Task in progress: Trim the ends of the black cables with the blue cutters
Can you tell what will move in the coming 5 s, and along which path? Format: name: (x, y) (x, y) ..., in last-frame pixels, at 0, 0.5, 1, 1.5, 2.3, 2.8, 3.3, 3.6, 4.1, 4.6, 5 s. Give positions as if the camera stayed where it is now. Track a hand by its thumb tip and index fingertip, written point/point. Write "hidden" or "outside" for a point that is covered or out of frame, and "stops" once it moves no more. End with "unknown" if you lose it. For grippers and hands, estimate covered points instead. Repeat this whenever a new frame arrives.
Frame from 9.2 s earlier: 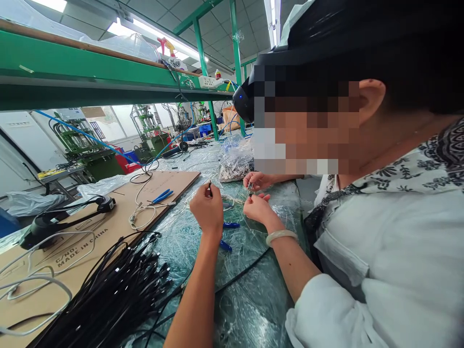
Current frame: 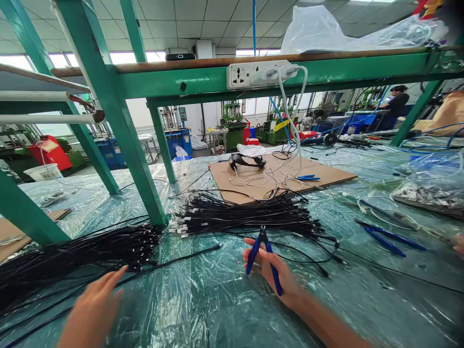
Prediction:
blue-handled cutters: (263, 255) (256, 257) (251, 262) (249, 285) (249, 290) (242, 281) (252, 281) (250, 285) (248, 287) stops
black cable: (134, 276) (116, 287) (147, 322) (155, 324) (156, 328) (157, 322) (159, 316) (159, 324) (160, 326) (160, 328) (159, 330)
left hand: (117, 285)/(125, 269) (222, 244)/(220, 242) (217, 272)/(223, 282) (218, 280)/(227, 289) (221, 280)/(228, 292) unknown
right hand: (260, 246)/(247, 245) (255, 251)/(242, 248) (250, 263)/(240, 258) (247, 292)/(243, 269) (247, 293)/(243, 271) (239, 304)/(241, 261) (249, 287)/(248, 260) (249, 287)/(246, 268) (248, 290)/(244, 270) (248, 296)/(244, 272) (247, 295)/(242, 275)

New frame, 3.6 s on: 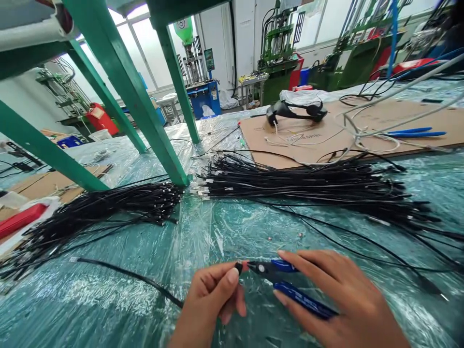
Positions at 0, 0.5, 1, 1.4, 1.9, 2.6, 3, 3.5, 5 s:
blue-handled cutters: (286, 279) (284, 282) (283, 283) (283, 284) (286, 290) (285, 285) (285, 284) (288, 282) (286, 285)
left hand: (241, 261)/(253, 267) (241, 266)/(257, 272) (244, 267)/(259, 273) (246, 269)/(260, 274) (246, 269)/(260, 273) (249, 271)/(263, 274) (249, 268)/(261, 271) (247, 267)/(260, 271) (244, 264)/(261, 278)
right hand: (285, 281)/(283, 256) (284, 285)/(279, 258) (282, 290)/(279, 260) (280, 289)/(275, 262) (281, 291)/(278, 267) (282, 289)/(278, 264) (281, 292)/(274, 265) (284, 288)/(281, 262) (284, 285)/(279, 262)

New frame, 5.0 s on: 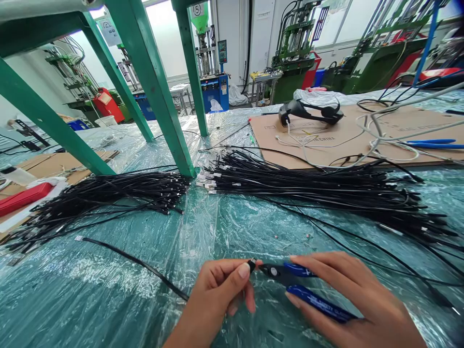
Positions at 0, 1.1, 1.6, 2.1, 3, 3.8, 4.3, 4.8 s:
left hand: (257, 258)/(270, 273) (257, 260)/(270, 266) (253, 253)/(267, 264) (253, 255)/(268, 267) (253, 257)/(269, 265) stops

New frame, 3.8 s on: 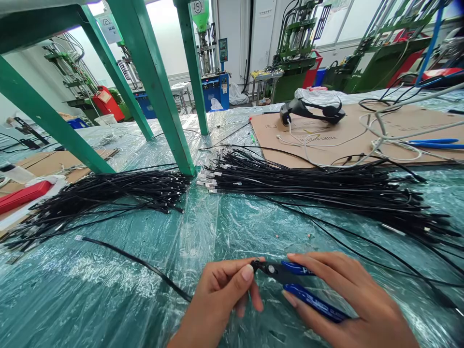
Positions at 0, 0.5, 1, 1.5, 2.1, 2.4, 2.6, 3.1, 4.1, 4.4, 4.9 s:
blue-handled cutters: (295, 280) (295, 280) (296, 280) (296, 280) (295, 290) (297, 281) (296, 280) (296, 281) (297, 280) (296, 279) (297, 283)

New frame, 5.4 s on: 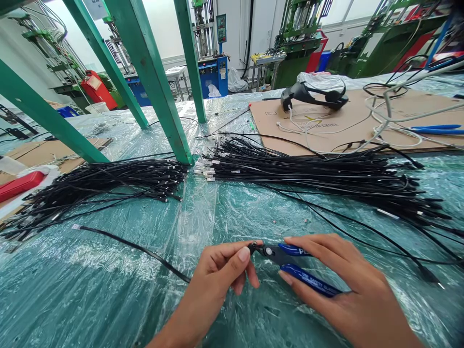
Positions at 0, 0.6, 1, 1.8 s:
left hand: (252, 242)/(268, 243) (253, 241)/(265, 243) (261, 249)/(257, 247) (262, 248)/(258, 248)

